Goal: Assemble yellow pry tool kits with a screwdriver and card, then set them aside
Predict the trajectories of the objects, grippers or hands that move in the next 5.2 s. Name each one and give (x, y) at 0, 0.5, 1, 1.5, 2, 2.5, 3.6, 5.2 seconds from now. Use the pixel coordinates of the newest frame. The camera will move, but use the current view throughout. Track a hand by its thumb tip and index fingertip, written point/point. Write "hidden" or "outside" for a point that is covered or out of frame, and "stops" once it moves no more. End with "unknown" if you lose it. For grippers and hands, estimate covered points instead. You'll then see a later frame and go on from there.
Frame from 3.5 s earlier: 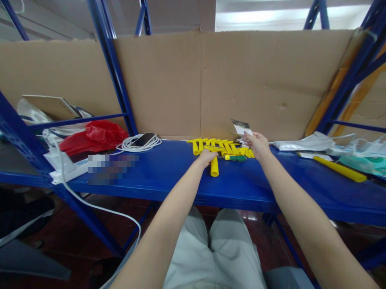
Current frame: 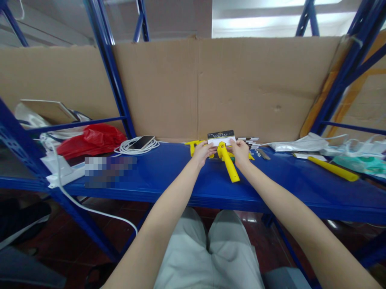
yellow T-shaped pry tool: (228, 163) (229, 165) (225, 166) (217, 166) (217, 166) (219, 164) (233, 167) (308, 157)
black and white packaging card: (221, 138) (220, 142) (220, 143) (220, 142) (220, 143) (217, 141) (217, 141) (302, 150)
right hand: (229, 138)/(234, 143) (228, 143)/(229, 137) (225, 144)/(227, 143) (223, 142)/(230, 145) (225, 142)/(229, 145) (228, 142)/(231, 138) (221, 155)/(214, 149) (306, 157)/(302, 157)

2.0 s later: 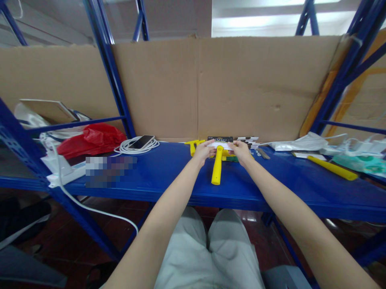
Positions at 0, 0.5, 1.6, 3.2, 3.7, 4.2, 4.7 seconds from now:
yellow T-shaped pry tool: (217, 165) (219, 164) (232, 166) (307, 157) (315, 161) (316, 160) (326, 166)
black and white packaging card: (220, 142) (217, 140) (217, 141) (301, 149) (304, 150) (307, 151) (308, 150)
left hand: (215, 148)/(215, 139) (213, 147)/(210, 138) (212, 140)/(214, 138) (216, 143)/(216, 138) (216, 143)/(218, 140) (217, 144)/(218, 142) (205, 146)/(206, 139)
right hand: (225, 141)/(229, 144) (228, 141)/(231, 137) (221, 155)/(214, 148) (306, 156)/(302, 156) (310, 160)/(316, 161) (310, 159)/(317, 158) (284, 133)/(282, 130)

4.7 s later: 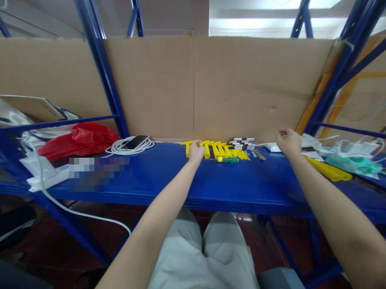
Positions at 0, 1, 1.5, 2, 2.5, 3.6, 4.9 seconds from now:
yellow T-shaped pry tool handle: (188, 149) (188, 148) (188, 147) (207, 144) (219, 149) (212, 154) (210, 156)
right hand: (279, 135)/(278, 132) (237, 150)/(232, 149) (236, 149)/(231, 149) (236, 142)/(233, 139) (236, 143)/(236, 141) (227, 149)/(223, 147) (260, 155)/(265, 154)

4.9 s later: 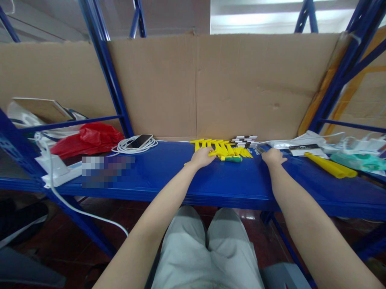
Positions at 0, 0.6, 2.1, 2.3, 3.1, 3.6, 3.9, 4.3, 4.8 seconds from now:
yellow T-shaped pry tool handle: (213, 153) (213, 153) (212, 151) (212, 151) (213, 151) (214, 151) (203, 159) stops
gray metal blade: (261, 149) (241, 138) (223, 144) (223, 145) (223, 144) (223, 144) (222, 146) (227, 150) (230, 154)
left hand: (215, 156)/(214, 152) (215, 155)/(213, 151) (215, 154)/(215, 148) (215, 154)/(216, 149) (215, 153)/(215, 148) (214, 152)/(217, 144) (215, 155)/(221, 149) (218, 157)/(226, 152) (220, 157)/(229, 153)
right hand: (263, 152)/(267, 152) (241, 137)/(242, 140) (223, 153)/(228, 154) (222, 153)/(228, 155) (221, 155)/(227, 154) (221, 153)/(228, 152) (221, 156)/(226, 155) (226, 155)/(225, 151) (225, 149)/(227, 149)

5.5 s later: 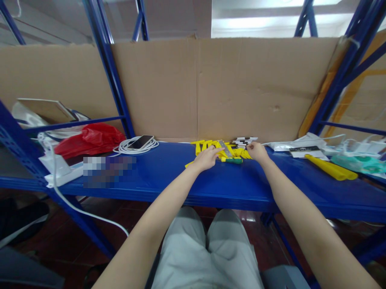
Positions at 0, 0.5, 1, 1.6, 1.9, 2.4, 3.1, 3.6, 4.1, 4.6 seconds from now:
small yellow clamp plate: hidden hidden hidden hidden (238, 151) (239, 151) (243, 146) (242, 150) (233, 144) (225, 152)
right hand: (248, 148)/(244, 150) (242, 156)/(238, 150) (241, 155)/(234, 151) (240, 156)/(234, 152) (239, 156)/(235, 153) (243, 154)/(240, 151) (249, 143)/(253, 140) (243, 147)/(244, 143) (234, 143)/(234, 142) (222, 149)/(227, 152)

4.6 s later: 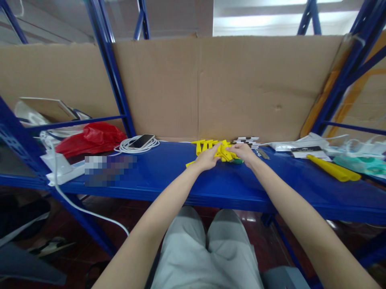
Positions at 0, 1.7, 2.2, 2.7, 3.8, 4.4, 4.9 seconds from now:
small yellow clamp plate: (226, 152) (227, 154) (227, 154) (227, 155) (227, 158) (229, 160) (230, 162)
left hand: (218, 158)/(220, 143) (219, 158)/(225, 153) (219, 158)/(224, 153) (219, 158)/(224, 153) (221, 160)/(226, 155) (221, 162)/(227, 158) (223, 162)/(229, 160)
right hand: (223, 148)/(228, 151) (252, 155)/(254, 153) (254, 158)/(247, 157) (259, 151)/(255, 150) (254, 156)/(253, 155) (228, 149)/(229, 152) (227, 150)/(227, 153)

